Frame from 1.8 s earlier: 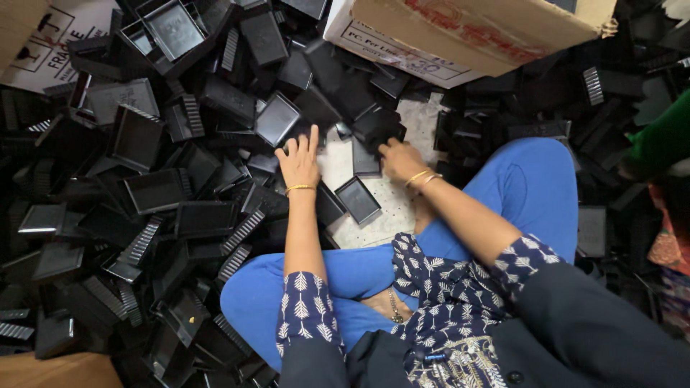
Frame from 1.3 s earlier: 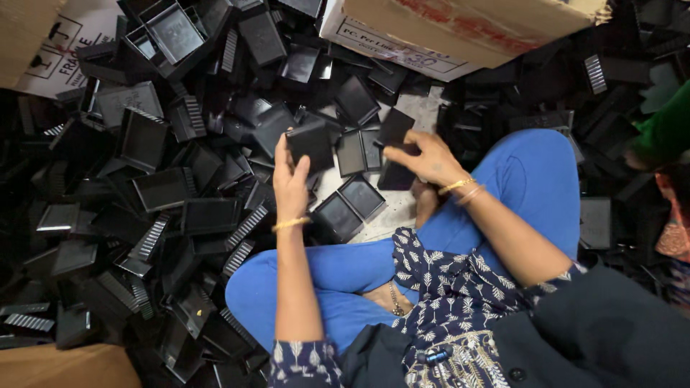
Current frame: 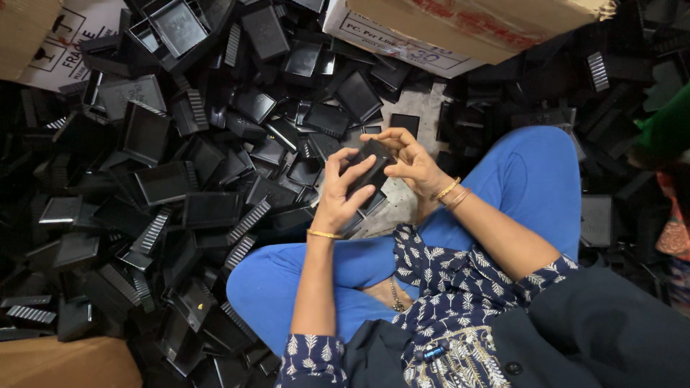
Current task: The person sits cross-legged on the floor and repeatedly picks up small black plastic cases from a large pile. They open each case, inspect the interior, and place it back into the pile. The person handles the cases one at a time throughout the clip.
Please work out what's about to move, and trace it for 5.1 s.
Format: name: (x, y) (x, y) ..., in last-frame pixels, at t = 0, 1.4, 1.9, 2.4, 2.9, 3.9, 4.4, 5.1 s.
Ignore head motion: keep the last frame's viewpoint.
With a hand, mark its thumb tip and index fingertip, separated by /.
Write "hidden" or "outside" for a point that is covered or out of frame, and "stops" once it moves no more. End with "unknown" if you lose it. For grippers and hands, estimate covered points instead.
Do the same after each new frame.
black plastic case half: hidden (309, 164) (310, 180) (313, 177) (321, 177) (337, 169) (346, 154) hidden
black plastic case half: hidden (338, 159) (338, 159) (347, 154) (356, 174) (350, 162) (349, 150) hidden
left hand: (372, 191)/(372, 160) (321, 184)/(306, 163) (312, 194)/(299, 165) (317, 190)/(300, 160) (327, 188)/(307, 150) (361, 183)/(316, 134) (354, 176)/(328, 142) (340, 178)/(333, 159)
right hand: (388, 173)/(381, 137) (365, 172)/(384, 140) (348, 165)/(369, 138) (357, 176)/(356, 151) (367, 193)/(344, 163) (357, 184)/(349, 153) (362, 159)/(360, 117) (431, 61)/(439, 44)

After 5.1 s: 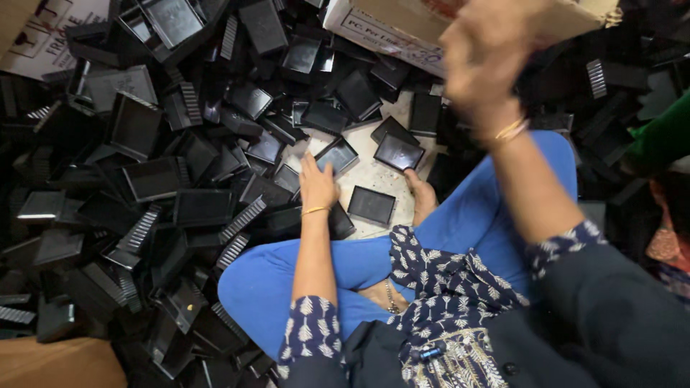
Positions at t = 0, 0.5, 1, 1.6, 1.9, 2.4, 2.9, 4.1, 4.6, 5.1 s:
ribbed black plastic case half: (336, 157) (317, 154) (274, 183) (332, 158) (346, 164) (351, 144) hidden hidden hidden hidden
black plastic case half: hidden hidden (367, 136) (360, 147) (359, 148) (356, 149) hidden hidden hidden hidden
black plastic case half: hidden hidden hidden hidden hidden hidden (336, 124) (339, 167) (288, 149) (351, 157)
black plastic case half: hidden hidden hidden hidden hidden hidden (402, 116) (387, 117) (385, 124) (366, 144)
left hand: (335, 176)/(328, 157) (324, 157)/(295, 137) (230, 179)/(260, 161) (347, 173)/(323, 141) (361, 178)/(340, 143) (349, 162)/(334, 141) (352, 167)/(344, 144) (321, 149)/(319, 145) (267, 158)/(274, 142) (362, 169)/(354, 144)
right hand: (432, 61)/(441, 45) (363, 149)/(358, 116) (375, 146)/(368, 131) (365, 163)/(355, 116) (372, 168)/(360, 113) (368, 142)/(359, 116) outside (373, 129)/(374, 100) (385, 144)/(390, 127) (368, 166)/(366, 126)

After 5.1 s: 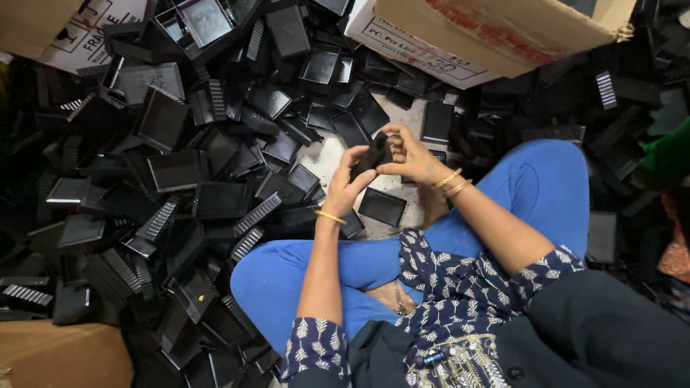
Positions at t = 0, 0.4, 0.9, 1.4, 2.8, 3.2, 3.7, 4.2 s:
black plastic case half: (364, 162) (368, 164) (370, 166) (394, 87) hidden hidden hidden hidden
black plastic case half: (379, 150) (382, 154) (375, 168) (400, 92) hidden hidden hidden hidden
black plastic case half: hidden hidden hidden hidden (359, 169) (363, 170) (371, 147) hidden
left hand: (375, 173)/(368, 150) (380, 184)/(367, 152) (384, 196)/(372, 151) (349, 160)/(331, 139) (374, 183)/(358, 148) (383, 183)/(366, 147) (356, 171)/(352, 147) (370, 186)/(377, 158)
right hand: (380, 172)/(380, 133) (388, 178)/(374, 136) (384, 158)/(376, 131) (444, 106)/(432, 90) (383, 182)/(373, 136) (384, 184)/(371, 141) (394, 152)/(393, 129) (494, 22)/(509, 9)

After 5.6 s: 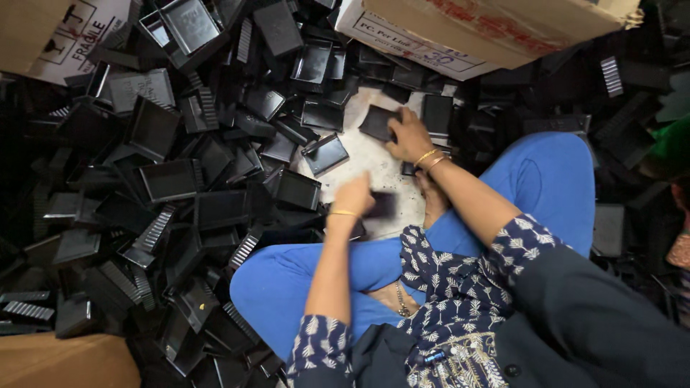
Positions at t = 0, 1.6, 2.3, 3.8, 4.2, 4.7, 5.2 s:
shallow black plastic tray: (425, 159) (425, 159) (396, 142) (354, 166) (368, 157) (369, 142) (361, 150)
shallow black plastic tray: (325, 154) (333, 148) (343, 156) stops
ribbed black plastic case half: hidden hidden (304, 158) (343, 152) (361, 154) (366, 138) (358, 145)
left hand: (365, 189)/(365, 173) (340, 165)/(329, 129) (343, 174)/(329, 159) (339, 154)/(331, 152) (365, 177)/(355, 139) (369, 161)/(350, 137) (349, 156)/(341, 146)
right hand: (380, 142)/(382, 122) (501, 28)/(516, 3) (386, 152)/(386, 123) (342, 183)/(347, 138) (362, 155)/(370, 96) (380, 122)/(366, 112) (367, 141)/(363, 120)

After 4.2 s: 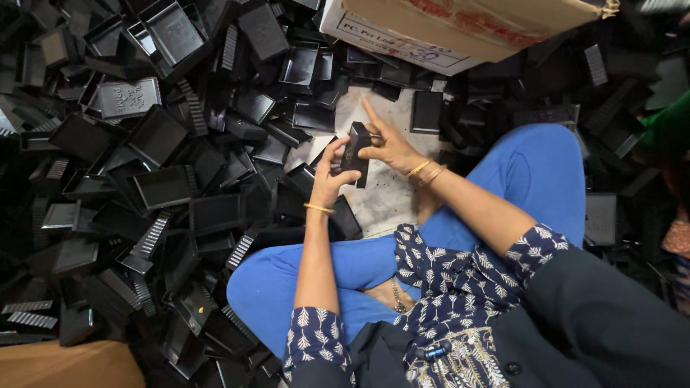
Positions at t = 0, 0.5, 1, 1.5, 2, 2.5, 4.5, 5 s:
shallow black plastic tray: (361, 156) (361, 141) (354, 150) (357, 142) (359, 140) (360, 162) hidden hidden
ribbed black plastic case half: (355, 153) (358, 138) (352, 144) (356, 138) (352, 138) (357, 158) hidden hidden
left hand: (360, 176)/(349, 139) (362, 160)/(343, 137) (343, 156)/(334, 146) (348, 159)/(331, 136) (357, 154)/(337, 143) (367, 168)/(341, 145) (330, 156)/(299, 129) (295, 182)/(286, 169)
right hand: (356, 154)/(360, 96) (372, 121)/(358, 111) (360, 140)/(355, 120) (368, 131)/(363, 117) (364, 145)/(352, 135) (363, 155)/(355, 134) unknown

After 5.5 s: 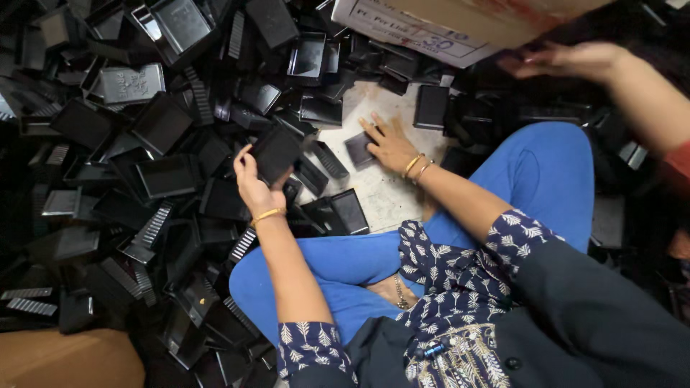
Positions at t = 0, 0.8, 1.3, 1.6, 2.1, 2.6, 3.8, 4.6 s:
ribbed black plastic case: (275, 154) (368, 143) (369, 126) (364, 131) (368, 139) (367, 140) (346, 159) (394, 117)
left hand: (247, 153)/(250, 143) (365, 175)/(362, 140) (358, 158)/(346, 129) (363, 154)/(348, 130) (366, 161)/(352, 132) (375, 172)/(359, 136) (338, 175)/(331, 152) (363, 171)/(350, 145)
right hand: (371, 155)/(364, 145) (392, 133)/(392, 84) (391, 122)/(380, 98) (382, 130)/(377, 106) (385, 129)/(376, 105) (384, 128)/(375, 105) (383, 153)/(371, 132) (410, 145)/(409, 98)

